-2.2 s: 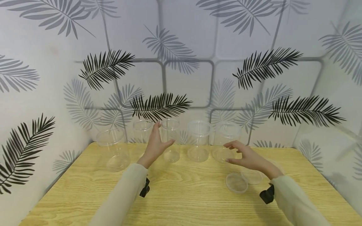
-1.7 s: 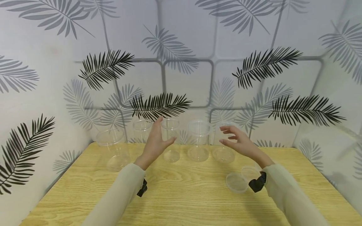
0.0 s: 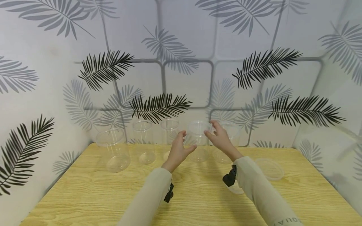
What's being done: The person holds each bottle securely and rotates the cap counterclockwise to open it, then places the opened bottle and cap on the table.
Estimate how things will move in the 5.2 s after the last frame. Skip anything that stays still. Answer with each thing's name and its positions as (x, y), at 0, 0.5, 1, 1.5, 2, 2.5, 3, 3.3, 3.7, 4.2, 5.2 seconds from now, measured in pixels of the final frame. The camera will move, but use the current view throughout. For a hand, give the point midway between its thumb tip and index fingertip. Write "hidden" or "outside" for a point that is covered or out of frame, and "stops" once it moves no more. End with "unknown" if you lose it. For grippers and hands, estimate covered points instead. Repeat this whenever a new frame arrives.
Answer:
clear plastic jar: (198, 145) (198, 145) (198, 145) (198, 145) (197, 146) (196, 148) (194, 152) (195, 156) (195, 160) (194, 162) (193, 164)
translucent round jar lid: (199, 128) (199, 128) (198, 128) (198, 129) (198, 129) (197, 129) (195, 132) (196, 135) (197, 139) (196, 140) (194, 142)
left hand: (191, 136) (191, 136) (192, 136) (192, 136) (193, 136) (193, 137) (190, 140) (190, 143) (189, 146) (189, 147) (190, 150)
right hand: (206, 124) (205, 125) (205, 127) (204, 128) (204, 127) (204, 128) (204, 130) (203, 133) (202, 136) (201, 137) (200, 139)

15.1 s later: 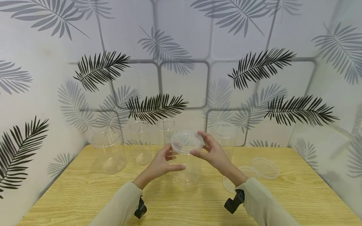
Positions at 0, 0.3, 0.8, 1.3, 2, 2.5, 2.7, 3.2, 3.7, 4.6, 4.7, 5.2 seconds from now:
clear plastic jar: (186, 164) (187, 166) (188, 167) (186, 163) (188, 168) (188, 170) (188, 170) (185, 163) (185, 165) (185, 169) (185, 168) (177, 159)
translucent round jar lid: (187, 141) (187, 143) (189, 143) (187, 139) (189, 144) (189, 145) (190, 145) (185, 139) (186, 141) (190, 137) (192, 134) (209, 130)
left hand: (184, 150) (184, 152) (185, 152) (184, 149) (184, 153) (184, 154) (184, 154) (182, 149) (182, 151) (182, 155) (181, 154) (173, 150)
right hand: (195, 139) (195, 139) (197, 137) (195, 137) (194, 140) (195, 139) (195, 139) (195, 137) (192, 138) (197, 132) (199, 129) (213, 127)

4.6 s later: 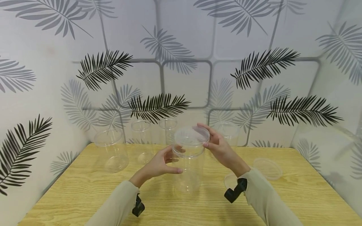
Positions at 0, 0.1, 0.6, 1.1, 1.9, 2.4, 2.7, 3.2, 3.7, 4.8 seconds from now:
clear plastic jar: (187, 168) (187, 167) (179, 158) (171, 158) (174, 159) (177, 160) stops
translucent round jar lid: (192, 136) (194, 133) (211, 130) (216, 143) (208, 164) (207, 171) stops
left hand: (184, 154) (183, 154) (175, 150) (169, 150) (173, 154) (175, 154) (175, 153) (175, 152) (173, 149) (189, 130)
right hand: (199, 132) (202, 129) (215, 127) (216, 137) (203, 157) (199, 164) (199, 166) (199, 164) (200, 157) (224, 123)

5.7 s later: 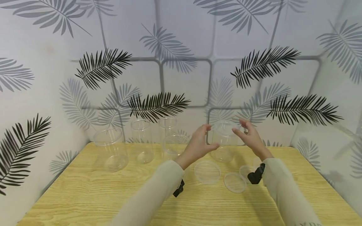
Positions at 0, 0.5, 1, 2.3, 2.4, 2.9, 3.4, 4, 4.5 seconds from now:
clear plastic jar with lid: (225, 141) (225, 141) (225, 141) (224, 143) (224, 143) (223, 144) (222, 151) (219, 157) (219, 158)
left hand: (213, 133) (214, 138) (213, 139) (215, 138) (215, 137) (215, 137) (213, 142) (212, 148) (214, 149)
right hand: (233, 123) (230, 126) (230, 127) (230, 128) (229, 127) (229, 128) (229, 133) (227, 139) (228, 139)

